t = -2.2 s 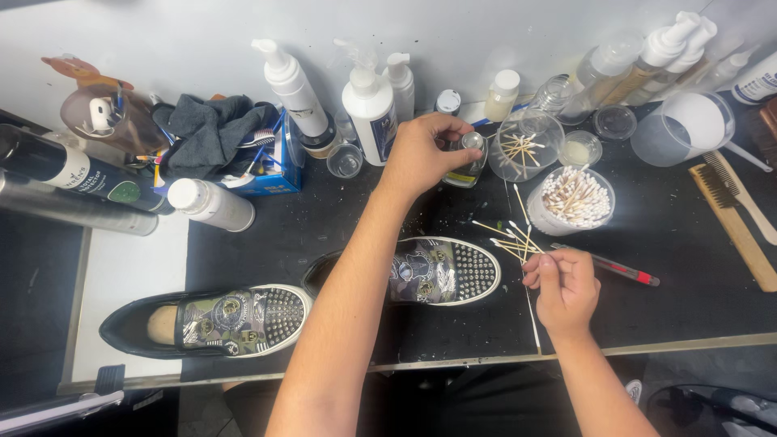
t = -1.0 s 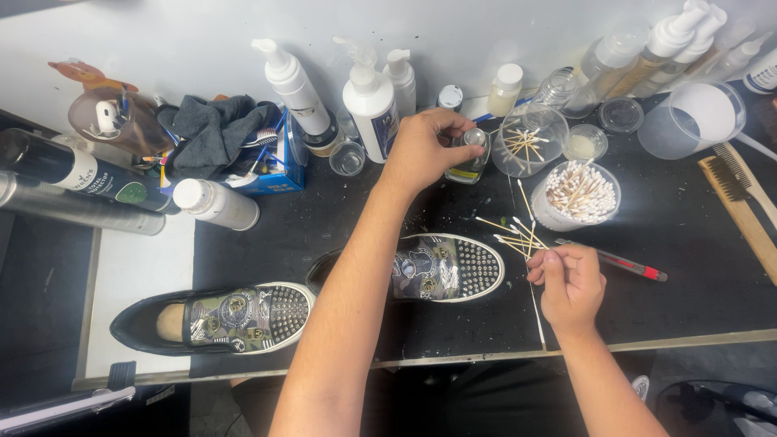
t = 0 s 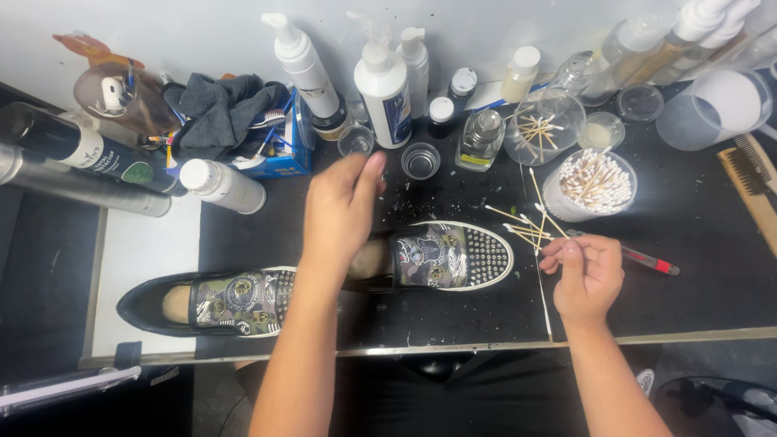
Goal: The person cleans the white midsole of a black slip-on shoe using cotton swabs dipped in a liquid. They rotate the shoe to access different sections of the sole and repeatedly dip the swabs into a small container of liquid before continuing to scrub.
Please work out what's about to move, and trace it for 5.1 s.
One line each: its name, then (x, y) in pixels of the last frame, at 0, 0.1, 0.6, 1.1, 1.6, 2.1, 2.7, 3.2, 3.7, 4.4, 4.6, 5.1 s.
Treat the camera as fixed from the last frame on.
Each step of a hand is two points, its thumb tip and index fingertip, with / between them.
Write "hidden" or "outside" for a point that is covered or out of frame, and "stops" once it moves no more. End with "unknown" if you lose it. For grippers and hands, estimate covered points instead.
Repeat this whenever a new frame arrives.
studded camouflage slip-on shoe: (419, 257) (419, 257) (401, 258) (405, 258) (403, 241) (411, 259) (411, 276) (407, 277) (410, 294) (379, 284) (384, 296) (401, 267)
wooden cotton swab: (557, 227) (556, 225) (552, 244) (535, 237) (550, 240) (547, 234) (542, 235) (543, 237) (538, 264) (467, 255) (433, 249) (447, 218)
left hand: (378, 159)/(373, 184) (357, 216)/(362, 237) (388, 276)/(360, 290) (387, 266)/(354, 280) (382, 276)/(365, 296) (394, 319)/(387, 323) (400, 334)/(388, 333) (369, 313)/(362, 298) (354, 329)/(336, 252) (389, 348)/(318, 315) (402, 358)/(348, 316) (410, 301)/(366, 256)
right hand: (570, 244)/(573, 240) (571, 243)/(572, 240) (557, 247)/(568, 249) (543, 245)/(546, 237) (549, 244)/(538, 252) (515, 250)/(530, 249) (512, 249)/(527, 247) (511, 249)/(525, 247) (500, 298)/(525, 279) (434, 276)/(455, 262) (396, 282)/(420, 259) (414, 245)/(437, 231)

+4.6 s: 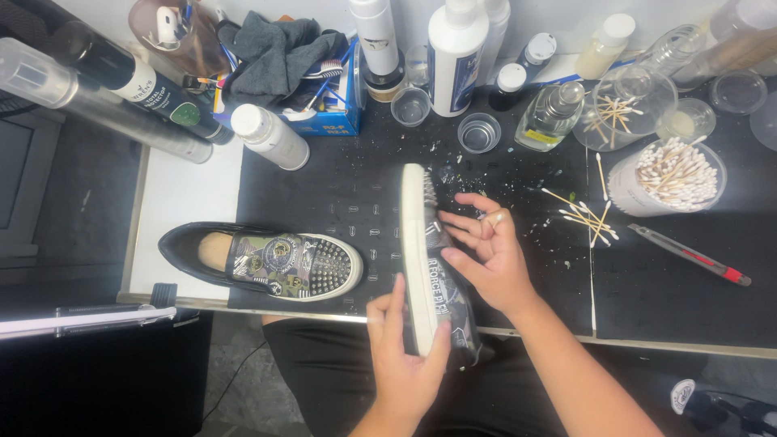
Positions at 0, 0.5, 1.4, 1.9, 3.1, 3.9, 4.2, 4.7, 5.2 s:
studded camouflage slip-on shoe: (435, 265) (455, 237) (450, 243) stops
wooden cotton swab: (494, 222) (514, 191) (617, 100) (606, 98) (609, 105) (466, 211) (461, 209) (459, 205) (459, 203)
left hand: (447, 330)/(396, 279) (463, 273)/(422, 221) (437, 285)/(412, 235) (439, 289)/(412, 246) (441, 293)/(436, 266) stops
right hand: (448, 252)/(478, 231) (472, 216)/(500, 204) (613, 100)/(616, 100) (602, 104)/(606, 104) (600, 103)/(606, 111) (464, 216)/(460, 212) (458, 211)/(456, 207) stops

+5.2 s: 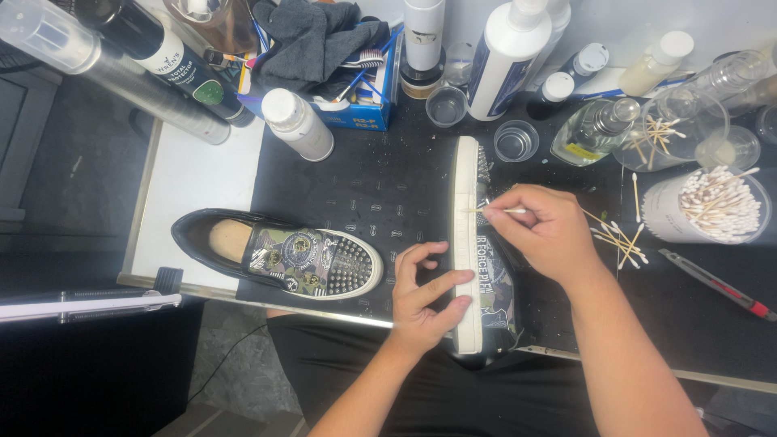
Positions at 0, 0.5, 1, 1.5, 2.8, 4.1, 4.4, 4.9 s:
wooden cotton swab: (497, 210) (496, 204) (494, 195) (496, 198) (495, 203) (501, 214) (484, 210) (480, 222)
right hand: (491, 215)/(490, 211) (491, 205)/(492, 204) (495, 200)/(494, 199) (490, 203)/(494, 207) (485, 208)/(490, 207) (492, 219)/(503, 214) (488, 214)/(488, 200) (487, 224)/(484, 210)

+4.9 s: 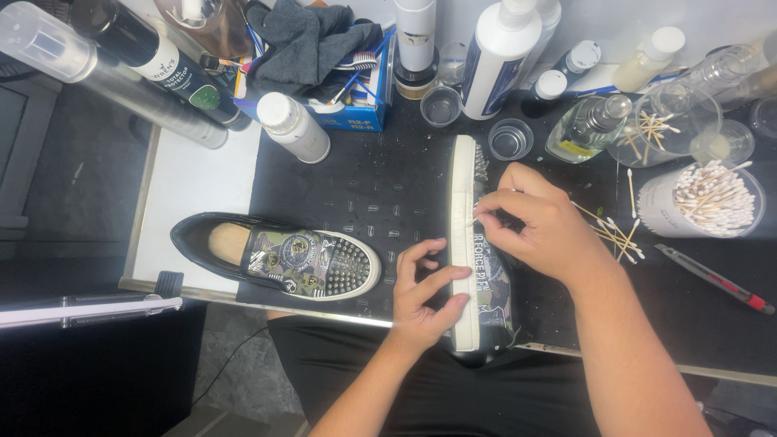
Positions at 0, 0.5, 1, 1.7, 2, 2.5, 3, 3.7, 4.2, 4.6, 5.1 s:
wooden cotton swab: (477, 218) (482, 223) (480, 231) (479, 248) hidden hidden hidden hidden (478, 208) (483, 289) (485, 322)
left hand: (466, 299)/(464, 271) (465, 299)/(453, 261) (465, 298)/(446, 243) (467, 297)/(449, 245) (468, 299)/(451, 247) (467, 297)/(451, 246) (466, 296)/(451, 245) (466, 296)/(451, 245) (465, 295)/(452, 246) (461, 290)/(452, 246) (455, 284)/(453, 248)
right hand: (484, 220)/(481, 206) (482, 231)/(483, 221) (485, 241)/(485, 230) (486, 262)/(485, 252) (492, 261)/(491, 252) (492, 285)/(490, 272) (491, 286)/(490, 275) (494, 293)/(490, 277) (488, 218)/(490, 207) (490, 297)/(488, 284) (492, 327)/(490, 316)

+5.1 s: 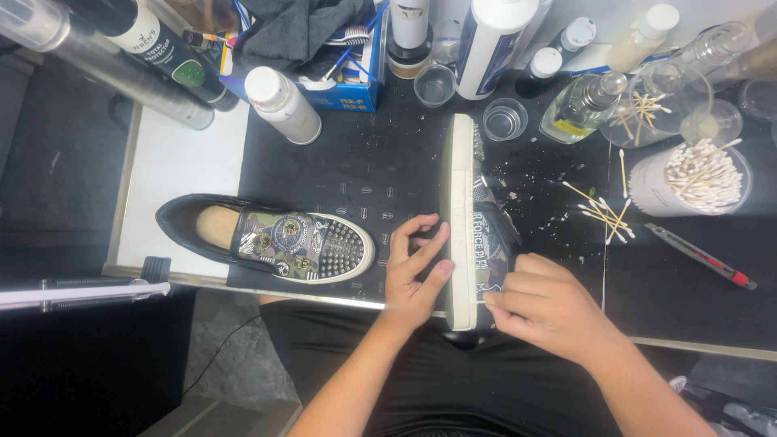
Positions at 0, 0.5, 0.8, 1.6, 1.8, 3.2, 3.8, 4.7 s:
studded camouflage slip-on shoe: (476, 226) (473, 226) (473, 225) (472, 223) (473, 225) (477, 226) (492, 228) (479, 226)
wooden cotton swab: (482, 302) (476, 296) hidden hidden hidden (504, 297) (563, 280) (650, 78)
left hand: (451, 266)/(448, 230) (444, 258)/(448, 228) (444, 260)/(448, 228) (447, 260)/(446, 228) (448, 260)/(445, 229) (459, 281)/(441, 203) (473, 241)/(469, 175) (460, 223)/(449, 175)
right hand: (489, 307)/(487, 296) (487, 309)/(483, 295) (483, 320)/(474, 299) (475, 321)/(470, 308) (474, 319)/(473, 306) (514, 299)/(511, 293) (559, 286)/(547, 281) (641, 79)/(649, 86)

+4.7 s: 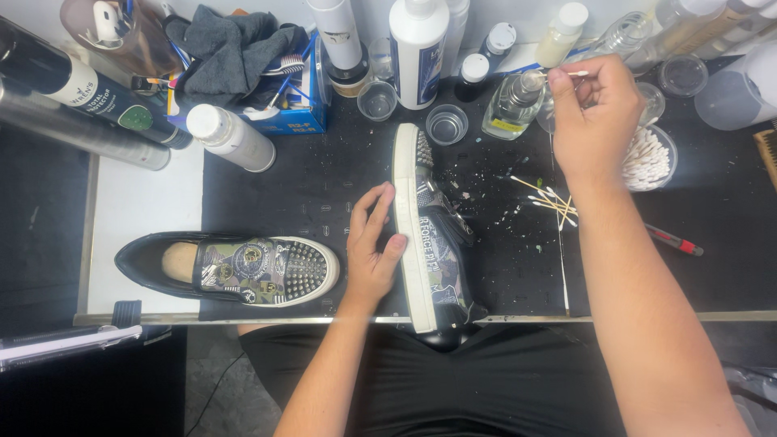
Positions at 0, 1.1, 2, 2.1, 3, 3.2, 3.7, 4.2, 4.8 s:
wooden cotton swab: (563, 74) (421, 307) (425, 311) (421, 313) (418, 311) (420, 304) (417, 313) (414, 316) (417, 304)
right hand: (555, 75)/(564, 81) (436, 316)/(433, 305) (435, 317)/(434, 310) (434, 321)/(431, 312) (430, 317)/(427, 307) (431, 314)/(427, 306) (428, 318)/(425, 307) (429, 324)/(424, 315) (428, 313)/(423, 305)

